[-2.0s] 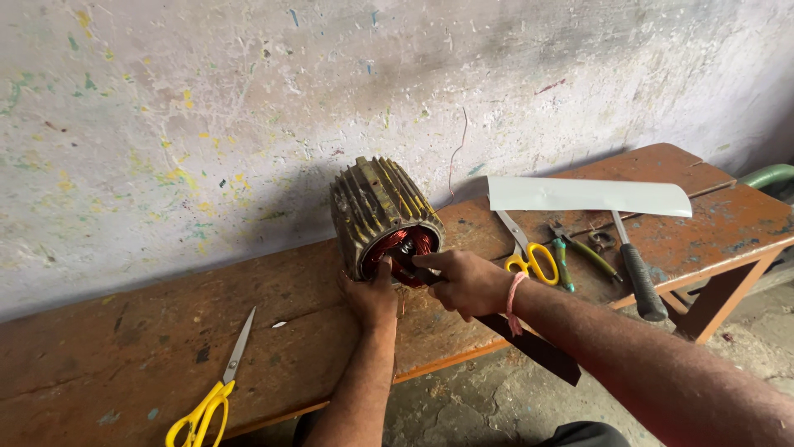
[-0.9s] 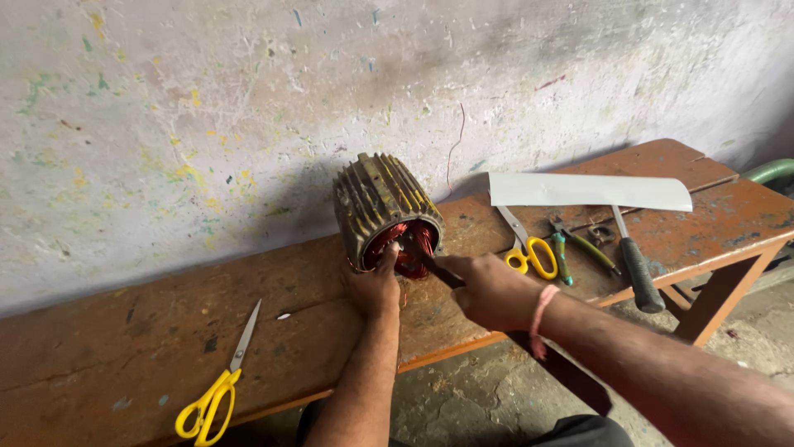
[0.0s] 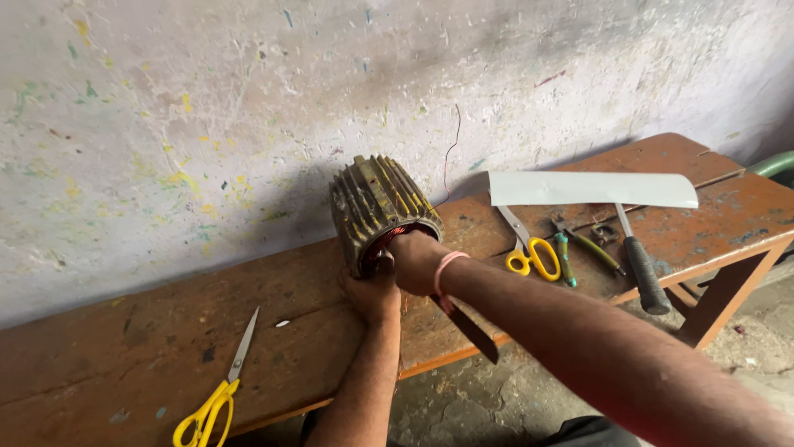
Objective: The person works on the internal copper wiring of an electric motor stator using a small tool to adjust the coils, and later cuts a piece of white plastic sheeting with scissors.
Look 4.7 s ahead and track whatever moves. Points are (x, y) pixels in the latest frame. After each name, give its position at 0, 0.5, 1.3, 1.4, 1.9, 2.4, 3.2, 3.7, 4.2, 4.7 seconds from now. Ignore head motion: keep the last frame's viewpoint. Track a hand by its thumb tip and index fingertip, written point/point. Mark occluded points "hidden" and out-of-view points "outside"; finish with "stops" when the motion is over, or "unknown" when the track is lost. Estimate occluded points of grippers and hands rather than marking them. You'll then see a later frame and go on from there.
long dark flat metal tool: (444, 303) (495, 333) (471, 316) (459, 323) (485, 341) (498, 328) (470, 320) (562, 357) (555, 225) (555, 225)
left hand: (390, 253)/(356, 257) (384, 255)/(356, 256) (389, 254)/(356, 256) (389, 255)/(353, 257) (390, 256)/(355, 253) (388, 257)/(357, 256) (389, 256)/(354, 260) (389, 258)/(356, 259) (387, 258)/(352, 255) (381, 279)/(362, 263)
right hand: (405, 266)/(402, 262) (436, 291)/(411, 264) (431, 285)/(414, 269) (423, 283)/(410, 265) (432, 296)/(417, 272) (439, 287)/(414, 260) (412, 279)/(401, 263) (539, 362)/(501, 315) (482, 281)/(485, 252) (390, 305)/(388, 255)

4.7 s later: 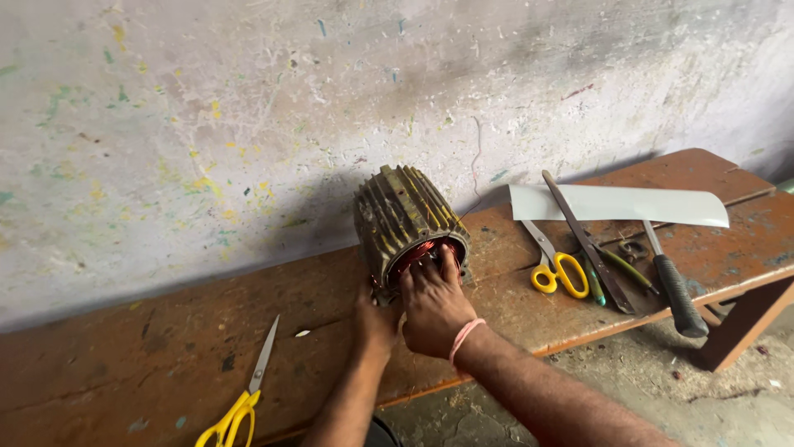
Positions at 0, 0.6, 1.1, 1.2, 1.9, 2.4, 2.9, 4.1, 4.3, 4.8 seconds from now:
left hand: (406, 290)/(387, 272) (336, 199)/(339, 199) (356, 180)/(369, 188) (355, 181)/(370, 192) (352, 186)/(362, 199) (375, 206)/(380, 214) (373, 203)/(375, 210) (344, 195)/(345, 201) (326, 221)/(328, 224) (391, 327)/(392, 330)
right hand: (418, 317)/(415, 266) (395, 326)/(410, 266) (405, 313)/(412, 278) (406, 315)/(413, 276) (431, 328)/(424, 282) (436, 300)/(423, 279) (431, 304)/(423, 283) (428, 347)/(432, 303) (528, 297)/(541, 276) (496, 216)/(523, 191)

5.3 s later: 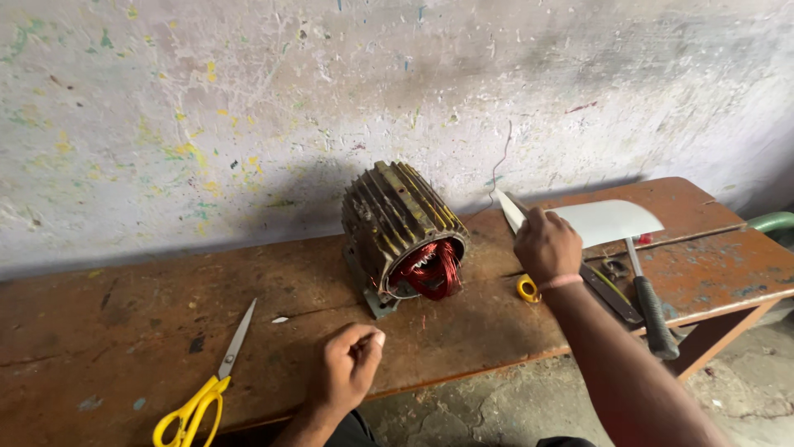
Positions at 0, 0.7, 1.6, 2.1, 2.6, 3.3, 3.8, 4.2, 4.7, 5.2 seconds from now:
long dark flat metal tool: (588, 276) (619, 281) (578, 240) stops
yellow-handled scissors: (527, 287) (527, 287) (530, 290) (560, 394) (551, 415) (541, 377) (539, 373) (542, 378) (542, 378) (541, 368)
white plastic sheet: (588, 222) (553, 219) (630, 186) (584, 266) (584, 266) (595, 272) stops
left hand: (386, 336)/(387, 340) (519, 233)/(515, 232) (542, 224)/(546, 222) (509, 282)/(516, 271) (509, 285)/(510, 280) (508, 292)/(500, 259) (509, 290)/(499, 258) (509, 291)/(500, 257) (506, 272)/(504, 255) (506, 272)/(502, 248)
right hand: (527, 223)/(528, 230) (577, 318)/(585, 307) (535, 304)/(541, 289) (569, 438)/(563, 392) outside/(546, 418) (550, 403)/(540, 353) (548, 401)/(538, 355) (552, 400)/(540, 355) (552, 406)/(542, 360) (549, 395)/(542, 355)

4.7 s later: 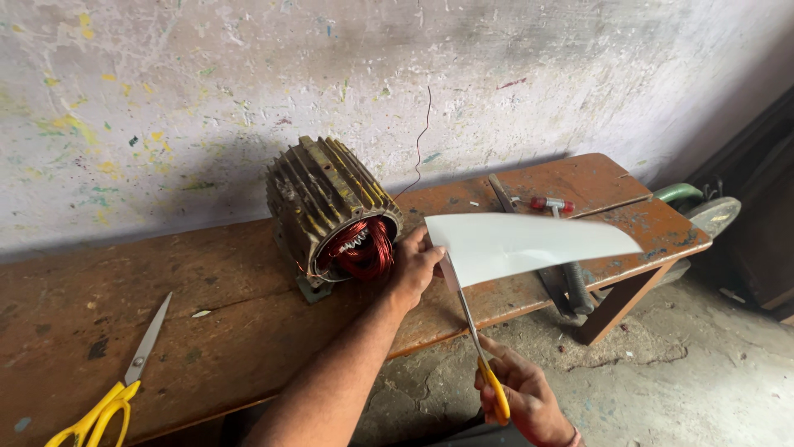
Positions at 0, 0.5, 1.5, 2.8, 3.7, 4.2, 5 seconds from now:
yellow-handled scissors: (480, 354) (479, 344) (475, 329) (498, 319) (476, 348) (475, 345) (473, 238)
white plastic sheet: (527, 242) (531, 244) (533, 244) (551, 255) stops
narrow white plastic strip: hidden hidden hidden (451, 241) (437, 249) (425, 249) (380, 354)
left hand: (444, 249)/(443, 232) (445, 249)/(441, 225) (442, 243)/(447, 235) (455, 250)/(452, 255) (430, 251)/(425, 269) (427, 250)/(420, 269) (387, 369)/(363, 370)
right hand: (488, 382)/(480, 336) (486, 371)/(480, 331) (478, 355)/(477, 313) (526, 351)/(497, 303) (496, 406)/(480, 340) (496, 399)/(483, 344) (476, 270)/(483, 265)

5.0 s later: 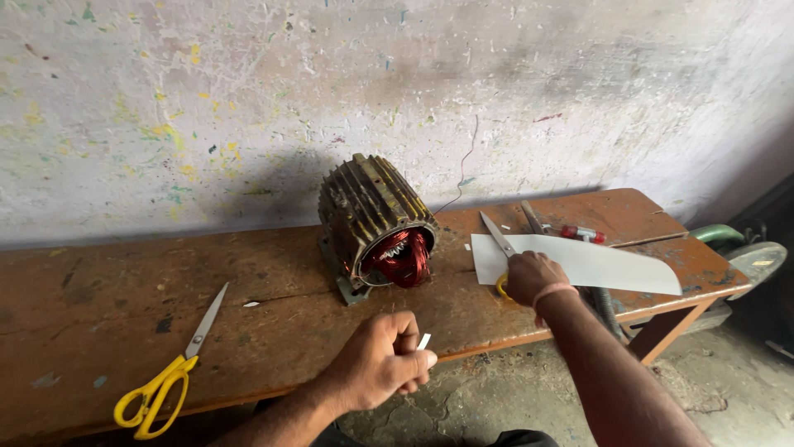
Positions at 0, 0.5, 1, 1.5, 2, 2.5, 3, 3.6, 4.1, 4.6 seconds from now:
narrow white plastic strip: (423, 343) (426, 338) (428, 333) hidden hidden hidden hidden (416, 334) (439, 279) (405, 264)
left hand: (429, 356)/(408, 355) (421, 340)/(426, 286) (424, 350)/(418, 331) (418, 329)/(414, 329) (415, 318)/(408, 303) (405, 318)/(407, 317) (417, 316)/(410, 310) (409, 334)/(398, 327) (395, 316)/(378, 295) (397, 268)/(328, 260)
right hand: (510, 284)/(516, 281) (429, 357)/(425, 325) (438, 338)/(437, 327) (443, 332)/(435, 330) (430, 325)/(431, 295) (433, 317)/(429, 314) (436, 316)/(432, 302) (430, 334)/(425, 340) (462, 291)/(461, 295) (425, 278)/(423, 275)

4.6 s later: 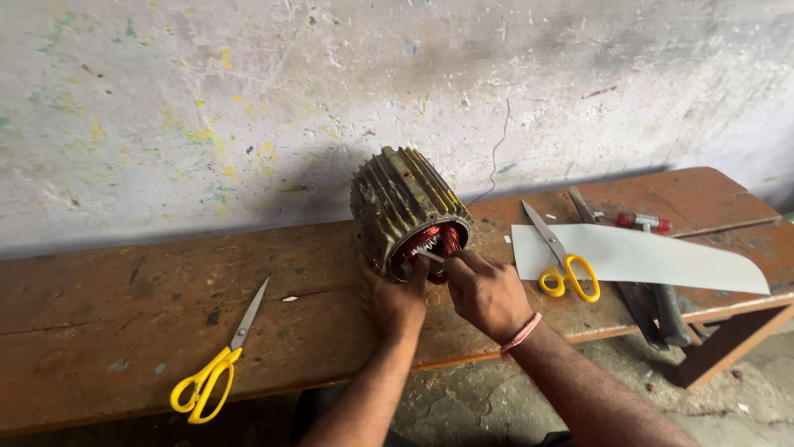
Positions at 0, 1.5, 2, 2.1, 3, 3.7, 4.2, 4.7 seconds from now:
narrow white plastic strip: (433, 257) (414, 258) stops
left hand: (427, 260)/(359, 254) (407, 274)/(379, 250) (374, 277)/(371, 261) (332, 241)/(337, 243) (384, 176)/(393, 180) (369, 183)/(384, 184) (372, 183)/(387, 186) (374, 174)/(387, 180)
right hand: (453, 272)/(451, 268) (438, 286)/(421, 262) (427, 294)/(416, 257) (417, 299)/(421, 258) (415, 260)/(417, 255) (402, 277)/(431, 247) (416, 262)/(425, 260) (416, 252)/(422, 259)

